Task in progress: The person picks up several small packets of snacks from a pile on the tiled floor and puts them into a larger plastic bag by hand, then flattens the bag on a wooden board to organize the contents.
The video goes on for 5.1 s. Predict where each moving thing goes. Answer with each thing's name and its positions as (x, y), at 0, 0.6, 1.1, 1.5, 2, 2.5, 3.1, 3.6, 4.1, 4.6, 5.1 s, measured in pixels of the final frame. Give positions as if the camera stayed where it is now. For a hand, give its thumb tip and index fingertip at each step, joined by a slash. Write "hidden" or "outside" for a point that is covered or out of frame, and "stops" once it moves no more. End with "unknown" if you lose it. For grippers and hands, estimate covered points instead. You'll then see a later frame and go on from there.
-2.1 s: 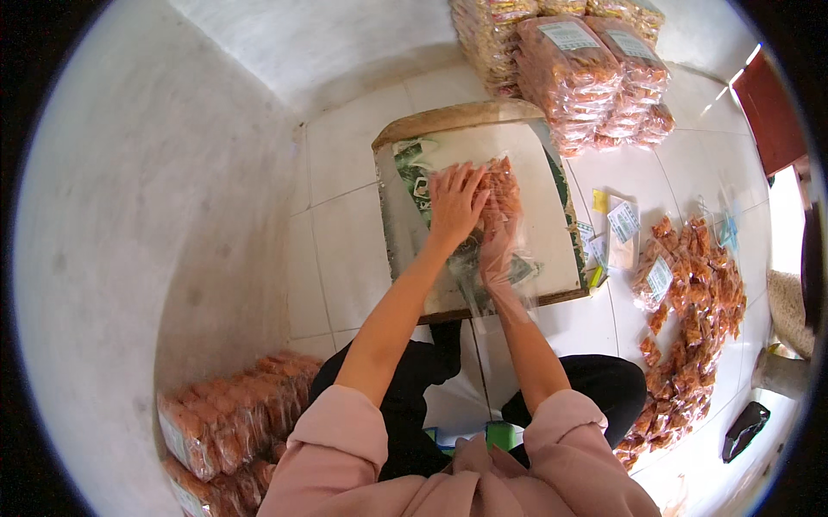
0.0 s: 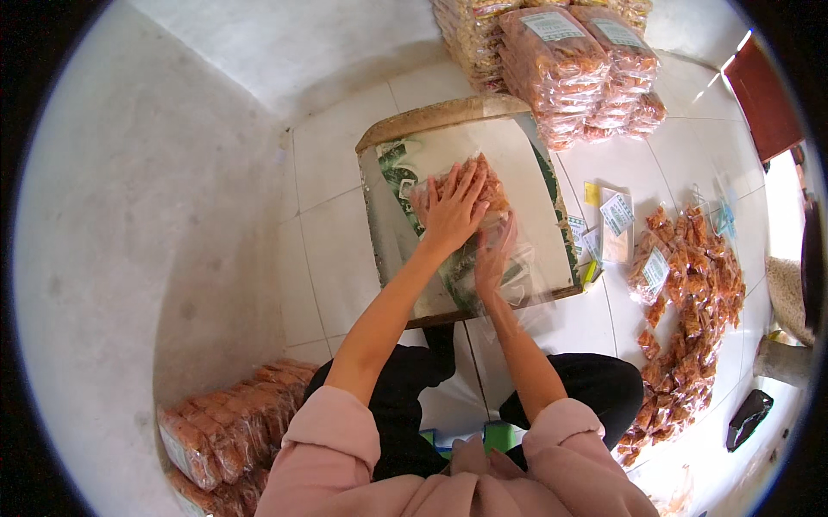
bunch of small orange snack packets: (657, 314) (657, 314) (657, 314) (657, 314) (657, 314) (657, 314) (645, 308) (622, 334) (618, 323) (622, 331) (623, 323)
left hand: (489, 205)/(484, 171) (476, 202)/(478, 173) (453, 188)/(450, 163) (461, 191)/(462, 162) (560, 261)/(567, 228) (654, 312)/(656, 295) (622, 316)/(624, 312) (633, 333)/(626, 337) (630, 318)/(625, 320) (636, 322)/(629, 325) (634, 325)/(630, 317)
right hand: (486, 232)/(509, 213) (484, 238)/(493, 211) (470, 251)/(462, 229) (466, 254)/(454, 237) (581, 306)/(576, 297) (698, 342)/(697, 333) (637, 306)/(649, 313) (623, 340)/(621, 339) (630, 345)/(646, 340) (631, 337)/(631, 326) (628, 329)/(637, 321)

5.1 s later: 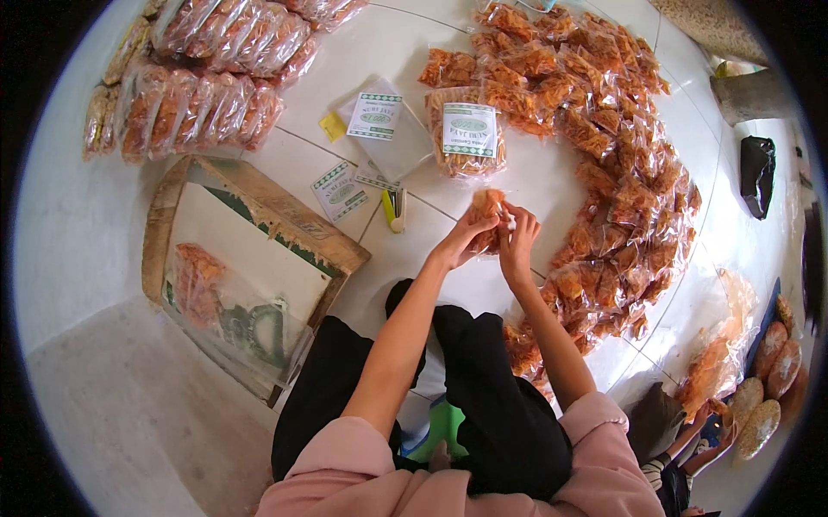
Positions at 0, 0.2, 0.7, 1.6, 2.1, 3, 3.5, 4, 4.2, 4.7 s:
bunch of small orange snack packets: (486, 221) (472, 214) (456, 212) (206, 450) (166, 413) (181, 429) (183, 427) (201, 417) (296, 388) (328, 366)
left hand: (495, 219)/(496, 201) (486, 207)/(478, 191) (468, 203)/(453, 182) (257, 471)/(127, 374) (153, 413)/(163, 373) (150, 419)/(147, 404) (155, 417)/(153, 395) (162, 405)/(153, 364) (234, 370)/(196, 352) (287, 357)/(272, 361)
right hand: (500, 220)/(506, 202) (518, 166)/(522, 146) (520, 144)/(530, 126) (262, 488)/(127, 441) (187, 428)/(143, 390) (204, 430)/(158, 419) (207, 429)/(162, 420) (229, 412)/(193, 405) (301, 383)/(303, 369) (335, 369)/(344, 342)

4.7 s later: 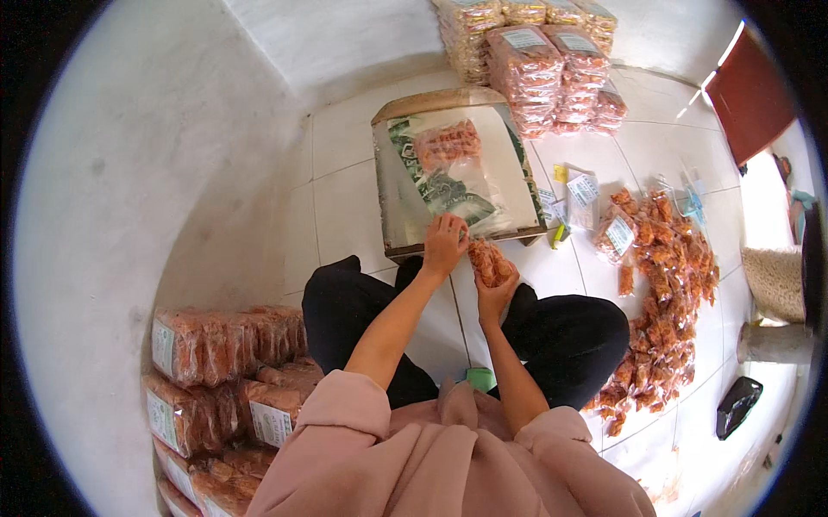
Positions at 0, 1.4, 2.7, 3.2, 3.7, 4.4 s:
bunch of small orange snack packets: (488, 262) (458, 191) (454, 182) stops
bunch of small orange snack packets: hidden hidden hidden (633, 281) (633, 281) (606, 295)
left hand: (466, 234)/(462, 224) (445, 185)/(433, 173) (491, 213)/(460, 190) (598, 245)/(597, 220) (595, 290)/(595, 286) (609, 287)/(605, 277)
right hand: (479, 272)/(510, 260) (455, 214)/(464, 180) (514, 235)/(525, 210) (672, 284)/(675, 276) (605, 310)/(615, 300) (593, 297)/(606, 292)

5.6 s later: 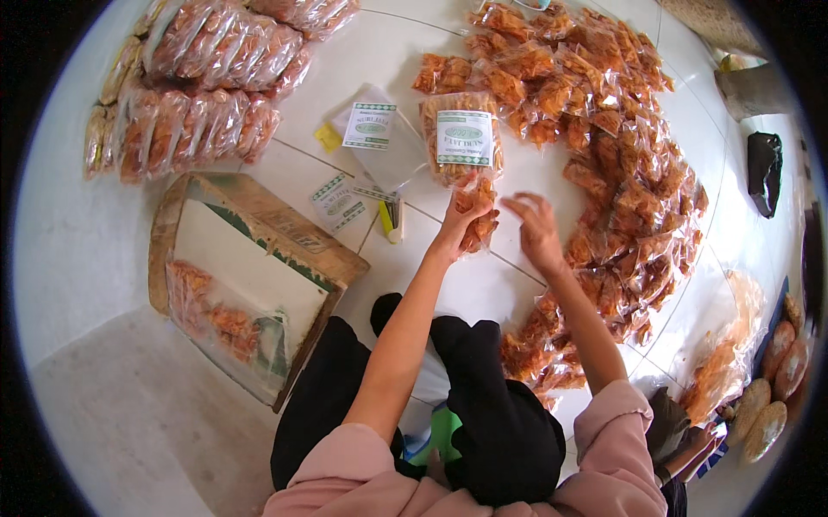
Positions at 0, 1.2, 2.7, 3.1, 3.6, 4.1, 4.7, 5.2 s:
bunch of small orange snack packets: (475, 216) (383, 411) (178, 395) (178, 414) (185, 407) (187, 415) (310, 365) (290, 360)
left hand: (488, 202)/(476, 174) (376, 388)/(257, 376) (161, 383)/(176, 352) (163, 395)/(157, 365) (172, 396)/(163, 353) (180, 398)/(165, 360) (296, 357)/(238, 345) (276, 337)/(258, 322)
right hand: (526, 210)/(516, 192) (369, 384)/(379, 268) (192, 388)/(177, 366) (190, 401)/(163, 371) (217, 396)/(169, 368) (218, 399)/(170, 384) (321, 360)/(327, 328) (307, 352)/(296, 320)

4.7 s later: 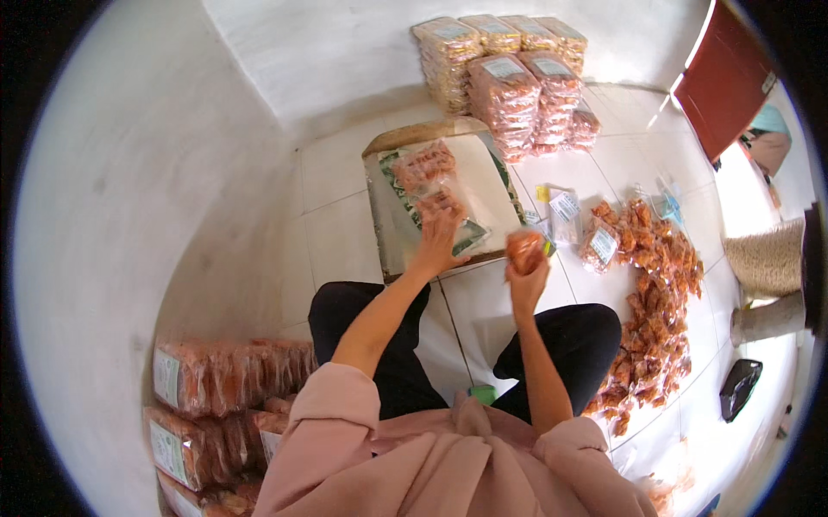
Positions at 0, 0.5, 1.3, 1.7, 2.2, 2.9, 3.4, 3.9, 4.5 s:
large clear plastic bag: (435, 191) (434, 192) (438, 190) (439, 190) (436, 213) (434, 208) (434, 207) (435, 209) (432, 217)
bunch of small orange snack packets: (441, 206) (441, 206) (460, 213) (463, 215) (449, 241) (434, 224) (437, 222) (442, 227) (437, 232)
bunch of small orange snack packets: (524, 251) (476, 255) (497, 220) (493, 216) (480, 241) (472, 247) (473, 226) (471, 231) (462, 242)
left hand: (468, 257)/(462, 213) (479, 234)/(485, 217) (463, 197)/(461, 189) (474, 195)/(471, 192) (463, 222)/(461, 220) (486, 230)/(488, 233) (470, 207)/(479, 198) (459, 209)/(463, 198) (458, 226)/(463, 208)
right hand: (510, 262)/(537, 247) (466, 264)/(486, 242) (490, 227)/(511, 208) (487, 224)/(504, 202) (474, 252)/(496, 229) (465, 250)/(480, 231) (455, 229)/(471, 200) (461, 235)/(476, 207) (452, 232)/(469, 217)

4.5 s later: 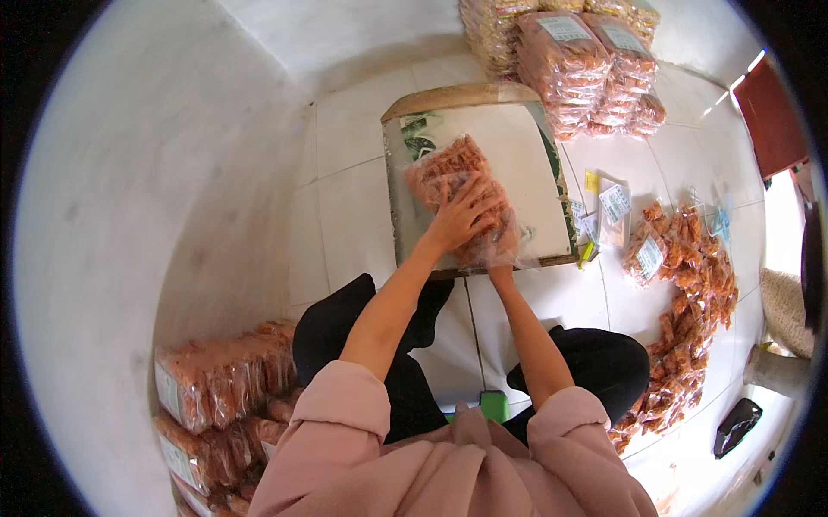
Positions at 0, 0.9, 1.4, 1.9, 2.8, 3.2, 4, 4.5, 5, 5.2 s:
bunch of small orange snack packets: (470, 226) (452, 221) (446, 224) (449, 220) (458, 213) stops
bunch of small orange snack packets: (498, 235) (486, 217) (481, 221) (484, 220) (484, 206) stops
small orange snack packet: hidden hidden hidden hidden hidden hidden (617, 352) (637, 304) (640, 298) (669, 301)
left hand: (496, 223)/(504, 201) (459, 251)/(445, 234) (450, 264)/(432, 238) (451, 264)/(434, 239) (572, 290)/(564, 254) (638, 337)/(649, 309) (586, 373)/(623, 359) (613, 317)/(627, 292) (628, 296)/(628, 272) (669, 301)/(666, 290)
right hand: (488, 224)/(510, 207) (461, 257)/(470, 226) (465, 258)/(476, 238) (486, 272)/(493, 261) (593, 296)/(595, 285) (707, 391)/(712, 383) (604, 373)/(612, 391) (629, 310)/(651, 313) (635, 308)/(653, 299) (662, 312)/(681, 303)

